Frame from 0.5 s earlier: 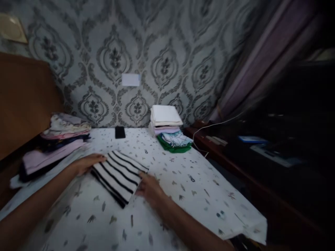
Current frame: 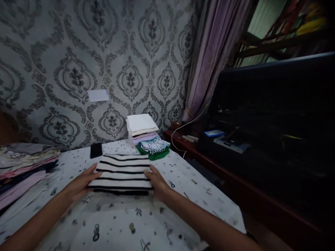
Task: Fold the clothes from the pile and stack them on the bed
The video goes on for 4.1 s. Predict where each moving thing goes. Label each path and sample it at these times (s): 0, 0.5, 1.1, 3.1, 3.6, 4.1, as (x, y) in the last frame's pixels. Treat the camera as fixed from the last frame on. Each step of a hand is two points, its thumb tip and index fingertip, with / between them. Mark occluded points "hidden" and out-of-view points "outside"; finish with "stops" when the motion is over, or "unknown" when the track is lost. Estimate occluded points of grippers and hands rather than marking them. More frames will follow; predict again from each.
black and white striped garment: (123, 174) (155, 142) (155, 143) (150, 144) stops
right hand: (144, 171)/(142, 165) (166, 137)/(166, 137) (165, 139)/(164, 136) unknown

